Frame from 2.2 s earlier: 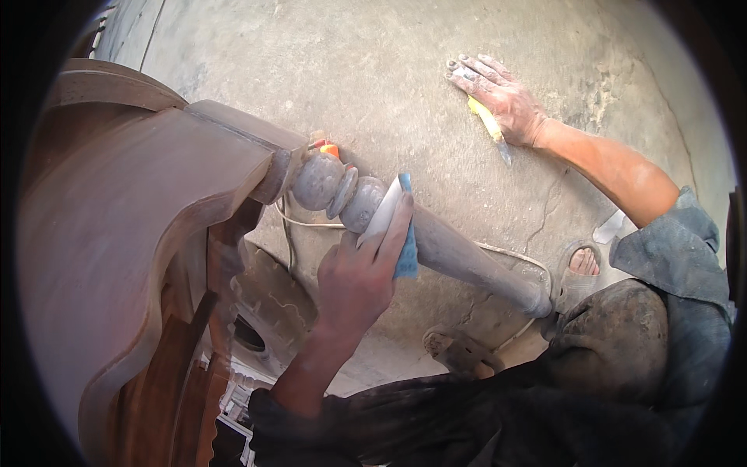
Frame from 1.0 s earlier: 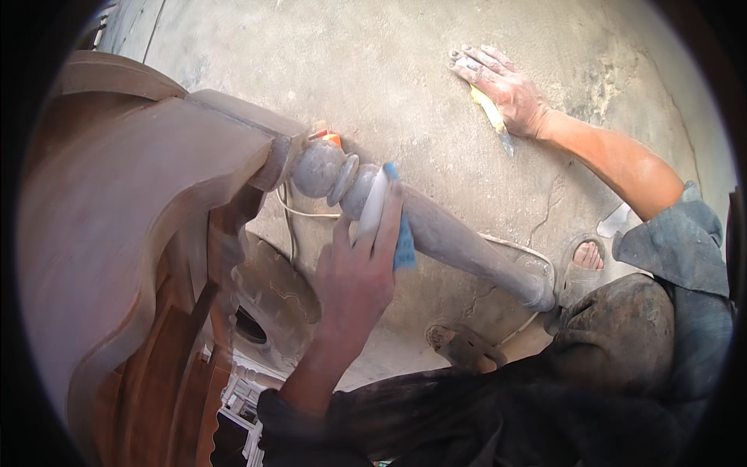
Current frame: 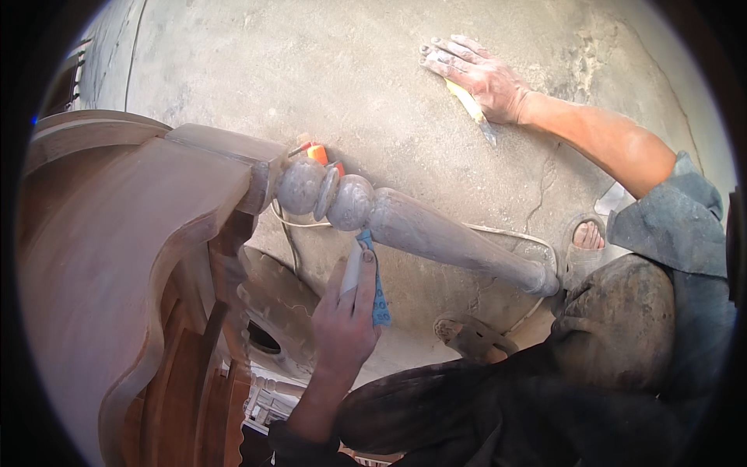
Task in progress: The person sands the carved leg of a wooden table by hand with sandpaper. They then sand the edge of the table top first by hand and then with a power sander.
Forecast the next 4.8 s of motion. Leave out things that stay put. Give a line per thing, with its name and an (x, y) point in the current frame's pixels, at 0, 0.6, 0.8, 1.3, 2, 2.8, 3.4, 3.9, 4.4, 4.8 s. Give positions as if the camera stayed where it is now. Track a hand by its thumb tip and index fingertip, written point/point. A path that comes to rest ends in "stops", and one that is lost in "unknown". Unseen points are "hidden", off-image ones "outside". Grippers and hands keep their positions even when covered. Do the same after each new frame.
blue and white sandpaper: (366, 276) (359, 269) (379, 225) (451, 248) (468, 257) (430, 325) (411, 449) (421, 450) hidden hidden
yellow-handled scraper knife: (469, 106) (473, 108) (471, 105) (467, 103) (452, 105) (466, 102) (454, 85) (435, 121) hidden hidden
left hand: (369, 292)/(374, 249) (364, 282)/(369, 241) (373, 257)/(384, 209) (448, 262)/(451, 228) (456, 268)/(469, 236) (420, 341)/(433, 310) (424, 452)/(407, 439) (437, 457)/(422, 442) unknown
right hand: (453, 83)/(426, 59) (456, 81)/(430, 57) (455, 83)/(431, 61) (453, 81)/(425, 58) (440, 81)/(410, 61) (459, 85)/(433, 61) (468, 79)/(448, 63) (430, 135)/(414, 128) unknown

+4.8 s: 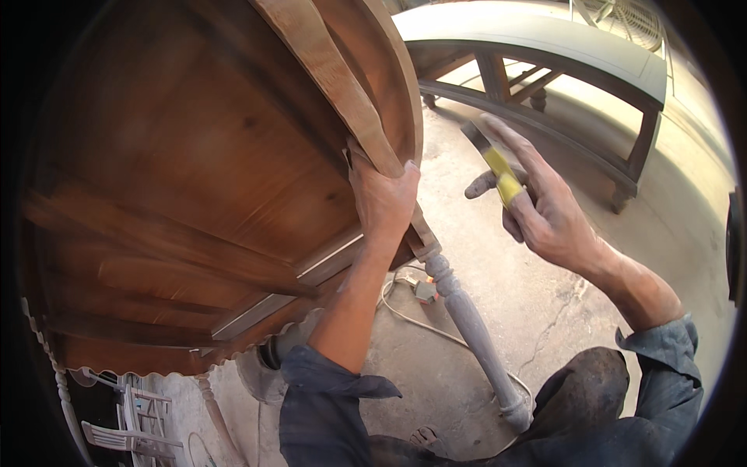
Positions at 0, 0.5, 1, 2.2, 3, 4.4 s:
blue and white sandpaper: (348, 158) (357, 162) (359, 161) (362, 162) (400, 307) outside
yellow-handled scraper knife: (497, 167) (379, 72) (340, 56) (329, 47) (440, 314) (504, 370)
left hand: (412, 165)/(365, 139) (409, 168)/(370, 134) (413, 171)/(373, 134) (413, 170)/(376, 139) (400, 320)/(403, 296) outside
right hand: (512, 181)/(486, 126) (415, 91)/(330, 16) (379, 72)/(305, 6) (376, 70)/(299, 3) (439, 315)/(416, 300) (503, 370)/(483, 371)

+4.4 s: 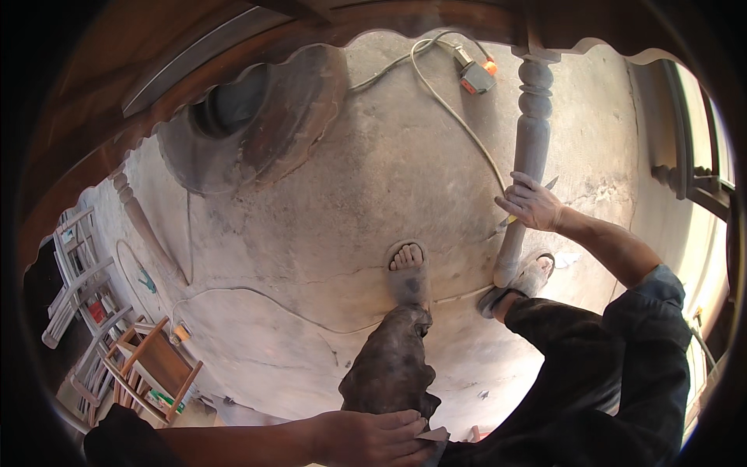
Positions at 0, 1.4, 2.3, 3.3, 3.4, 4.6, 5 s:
blue and white sandpaper: (433, 440) outside hidden hidden hidden hidden hidden
yellow-handled scraper knife: (519, 210) (487, 262) (461, 418) (237, 449) (236, 447) (259, 461) outside
left hand: (404, 460)/(423, 444) outside/(450, 466) (333, 456)/(331, 451) unknown
right hand: (517, 208)/(499, 197) (495, 270)/(487, 262) (447, 413)/(454, 400) (232, 456)/(237, 436) (231, 454)/(236, 434) (247, 458)/(264, 451) outside

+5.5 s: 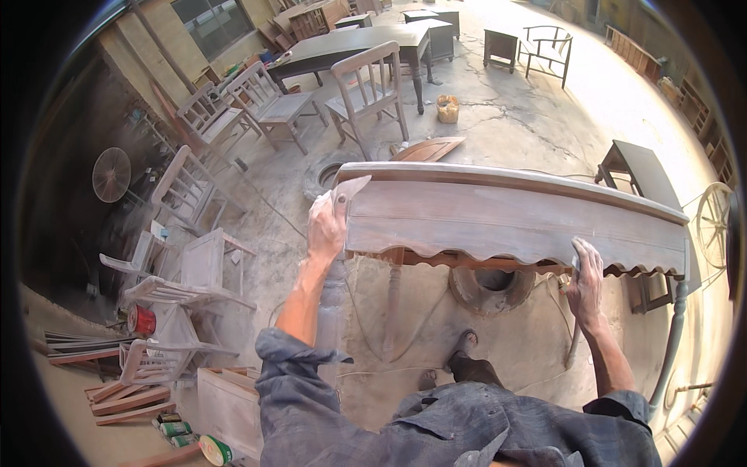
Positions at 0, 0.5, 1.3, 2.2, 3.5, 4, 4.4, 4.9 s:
blue and white sandpaper: (349, 194) (375, 179) (388, 182) (386, 171) (381, 171) (392, 157) (376, 166) (346, 198)
yellow-handled scraper knife: (575, 264) (547, 188) (531, 217) (506, 189) (494, 182) (502, 185) (489, 192) (470, 191)
long hinged wooden table front panel: (514, 216) (514, 216) (514, 216) (514, 216) (495, 228) (509, 227) (509, 232) (571, 233)
left hand: (340, 195)/(339, 197) (372, 197)/(368, 185) (378, 199)/(374, 186) (381, 190)/(374, 184) (385, 185)/(373, 191) (379, 181)/(376, 176) (376, 186)/(372, 185) (363, 193)/(354, 196)
right hand: (581, 269)/(579, 242) (553, 193)/(543, 169) (536, 216)/(525, 183) (513, 194)/(502, 167) (500, 183)/(480, 164) (489, 185)/(481, 172) (484, 185)/(480, 172) (475, 187)/(470, 176)

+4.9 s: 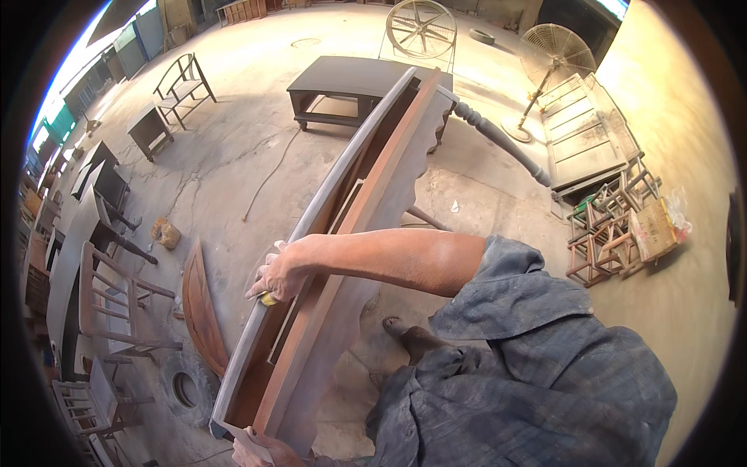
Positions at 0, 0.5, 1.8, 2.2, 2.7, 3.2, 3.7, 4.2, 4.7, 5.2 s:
blue and white sandpaper: (245, 441) (236, 424) (268, 424) (235, 413) (190, 446) (182, 456) outside outside (482, 438) (439, 460)
yellow-handled scraper knife: (265, 298) (259, 295) (246, 284) (336, 327) (466, 347) (463, 324) (427, 342) stops
long hinged wooden table front panel: (362, 222) (349, 230) (359, 279) (357, 217) (267, 273) (277, 366) (319, 266) stops
small yellow tool: hidden hidden hidden hidden hidden hidden hidden hidden (462, 403) (517, 392)
left hand: (244, 425)/(243, 431) (256, 426)/(244, 425) (298, 422)/(277, 412) (255, 407)/(252, 419) (211, 432)/(212, 436) (217, 449)/(201, 446) outside outside (489, 435)/(482, 438) (430, 463)/(423, 463)
right hand: (270, 303)/(252, 296) (267, 301)/(252, 295) (259, 297)/(243, 294) (403, 314)/(393, 299) (480, 338)/(476, 336) (470, 321)/(468, 321) (465, 361)/(467, 358) (472, 405)/(469, 402) (463, 404)/(462, 403) (517, 393)/(516, 392)

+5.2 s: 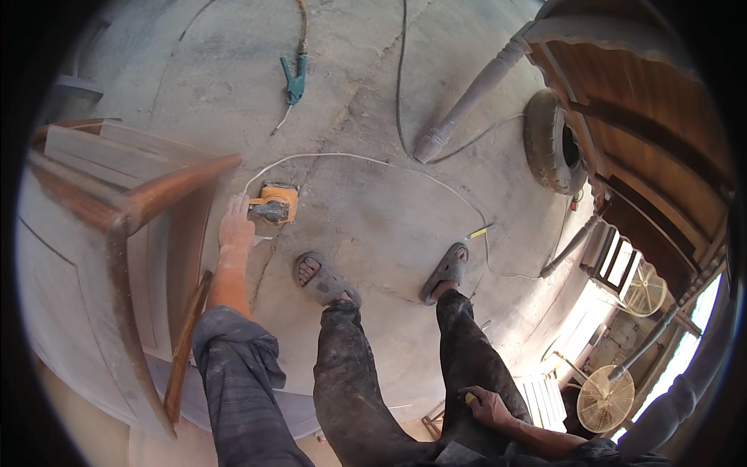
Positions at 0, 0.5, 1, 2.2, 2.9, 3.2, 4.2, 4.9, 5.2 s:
blue and white sandpaper: (257, 239) (279, 237) (328, 236) (611, 378) hidden hidden hidden hidden hidden
orange power sander: (274, 204) (282, 209) (302, 221) (634, 342) hidden hidden hidden hidden hidden
small yellow tool: (470, 398) (456, 399) (455, 391) hidden hidden hidden hidden hidden hidden
left hand: (251, 220)/(250, 207) (271, 242)/(271, 236) (323, 242)/(323, 246) (608, 386)/(607, 380) unknown
right hand: (470, 399)/(463, 394) (455, 399)/(451, 395) (454, 388)/(448, 386) (612, 328)/(613, 303) unknown

